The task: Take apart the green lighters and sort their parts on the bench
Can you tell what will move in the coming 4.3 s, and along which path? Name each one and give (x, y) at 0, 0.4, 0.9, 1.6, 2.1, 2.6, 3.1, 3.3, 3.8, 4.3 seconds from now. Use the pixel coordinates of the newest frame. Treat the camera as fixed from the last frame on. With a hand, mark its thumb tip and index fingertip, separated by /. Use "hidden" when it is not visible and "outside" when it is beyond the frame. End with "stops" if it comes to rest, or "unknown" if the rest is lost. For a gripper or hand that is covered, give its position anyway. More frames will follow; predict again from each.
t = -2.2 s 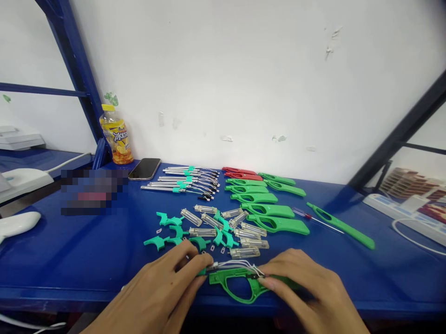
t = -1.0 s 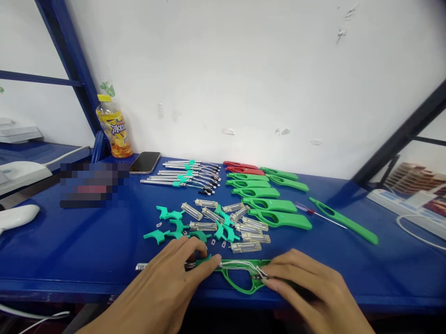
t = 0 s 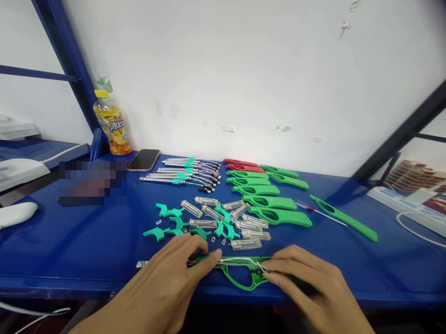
metal nozzle tube with teal collar and wires: (194, 262) (195, 264) (209, 264) (213, 261) (171, 263) (173, 262) (173, 263) (195, 261) (198, 263) (198, 263)
left hand: (182, 267)/(223, 255) (181, 268)/(223, 258) (200, 262)/(224, 249) (207, 260)/(221, 271) (233, 284)/(244, 271) (232, 284)/(246, 264) (229, 282)/(246, 270) (203, 254)/(228, 251) (196, 226)/(206, 219) (197, 223)/(204, 220)

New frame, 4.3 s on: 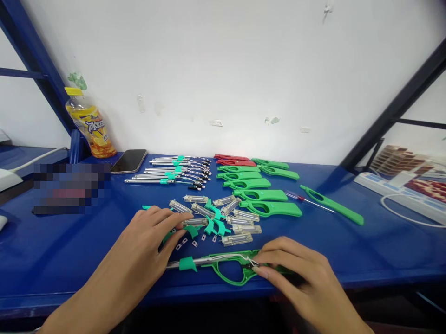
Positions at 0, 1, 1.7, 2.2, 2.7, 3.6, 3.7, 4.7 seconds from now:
metal nozzle tube with teal collar and wires: (187, 264) (154, 269) (158, 266) (158, 267) (151, 278) (163, 260) stops
teal plastic trigger: (192, 230) (237, 269) (242, 265) (243, 262) (242, 264) stops
left hand: (185, 223)/(193, 219) (201, 263)/(238, 257) (210, 257)/(240, 256) (208, 253)/(240, 254) (227, 262)/(241, 258) (235, 262)/(242, 258) (235, 263)/(242, 259) (233, 267)/(240, 260)

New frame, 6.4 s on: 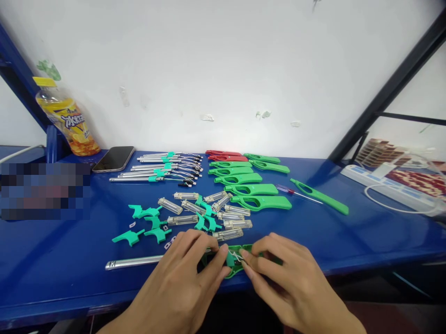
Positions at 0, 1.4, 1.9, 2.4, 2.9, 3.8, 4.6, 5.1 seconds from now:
metal nozzle tube with teal collar and wires: (156, 260) (179, 257) stops
clear plastic fuel tank: (229, 235) (229, 235) (229, 235) (229, 235) (229, 235) (221, 236) (239, 202) (225, 218)
right hand: (248, 263)/(248, 274) (313, 181)/(299, 168) (333, 205)/(331, 198) (339, 207)/(338, 203) (307, 211)/(300, 207) (231, 231)/(225, 231) (245, 207)/(233, 189) (223, 218)/(214, 218)

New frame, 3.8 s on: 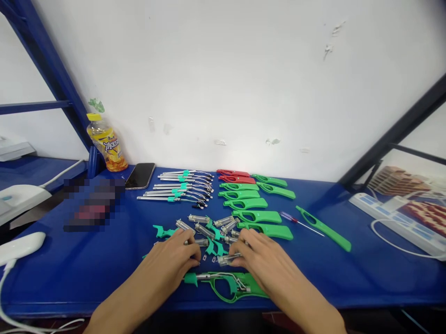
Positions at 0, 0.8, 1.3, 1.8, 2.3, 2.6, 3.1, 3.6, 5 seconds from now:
green lighter shell half: (242, 286) (242, 286) (242, 286) (242, 286) (242, 286) (242, 286) (249, 286) (253, 288) (242, 287)
metal nozzle tube with teal collar and wires: (191, 278) (191, 278) (191, 278) (191, 278) (191, 278) (191, 278) (164, 280) (162, 280) (164, 277)
clear plastic fuel tank: (229, 260) (246, 235) (234, 253) (225, 260) (215, 264) (221, 256) (269, 242) hidden hidden
left hand: (190, 255)/(196, 263) (199, 246)/(206, 255) (200, 244)/(210, 251) (201, 248)/(196, 269) (187, 249)/(188, 280) (200, 241)/(198, 265) (222, 270)/(236, 274) (223, 273)/(234, 263) (217, 284)/(225, 286)
right hand: (237, 256)/(232, 256) (251, 240)/(242, 223) (232, 253)/(225, 252) (225, 265)/(217, 263) (216, 278)/(209, 273) (224, 269)/(217, 264) (268, 248)/(267, 253) (261, 242)/(247, 235) (242, 266)/(237, 279)

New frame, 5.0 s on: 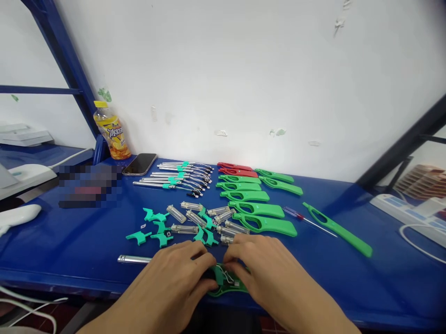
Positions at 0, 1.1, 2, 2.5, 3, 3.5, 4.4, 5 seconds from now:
green lighter shell half: (230, 281) (230, 280) (239, 286) stops
clear plastic fuel tank: hidden hidden hidden (244, 222) (240, 228) (236, 237) (236, 237) (233, 240)
left hand: (203, 276)/(212, 279) (197, 277)/(208, 286) (214, 244)/(223, 249) (214, 241)/(223, 244) (213, 240)/(224, 242) (211, 240)/(226, 236) (213, 240)/(228, 235) (215, 242)/(232, 238)
right hand: (232, 259)/(225, 273) (231, 250)/(221, 255) (245, 236)/(229, 230) (254, 232)/(233, 205) (238, 231)/(231, 215) (233, 244)/(220, 226) (227, 240)/(219, 237) (233, 228)/(222, 228)

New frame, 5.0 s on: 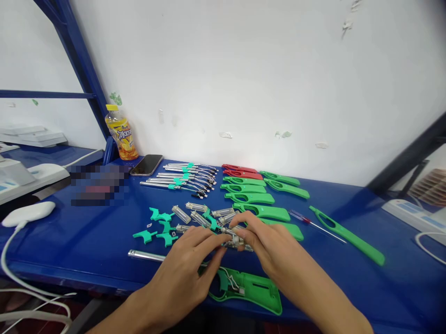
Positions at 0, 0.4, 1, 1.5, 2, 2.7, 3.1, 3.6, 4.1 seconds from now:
clear plastic fuel tank: (238, 241) (237, 242) (236, 244) (237, 244) (234, 244) (245, 245) (244, 245) (245, 247) (247, 248)
left hand: (220, 243)/(237, 239) (221, 244)/(234, 245) (223, 243)/(234, 247) (222, 245)/(236, 249) (223, 245)/(235, 251) (223, 243)/(228, 249) stops
right hand: (238, 230)/(227, 229) (237, 228)/(227, 232) (235, 232)/(227, 236) (234, 231)/(227, 237) (237, 237)/(224, 241) (233, 248)/(231, 254) (233, 248)/(229, 255) (233, 251)/(228, 254) (236, 253)/(232, 255)

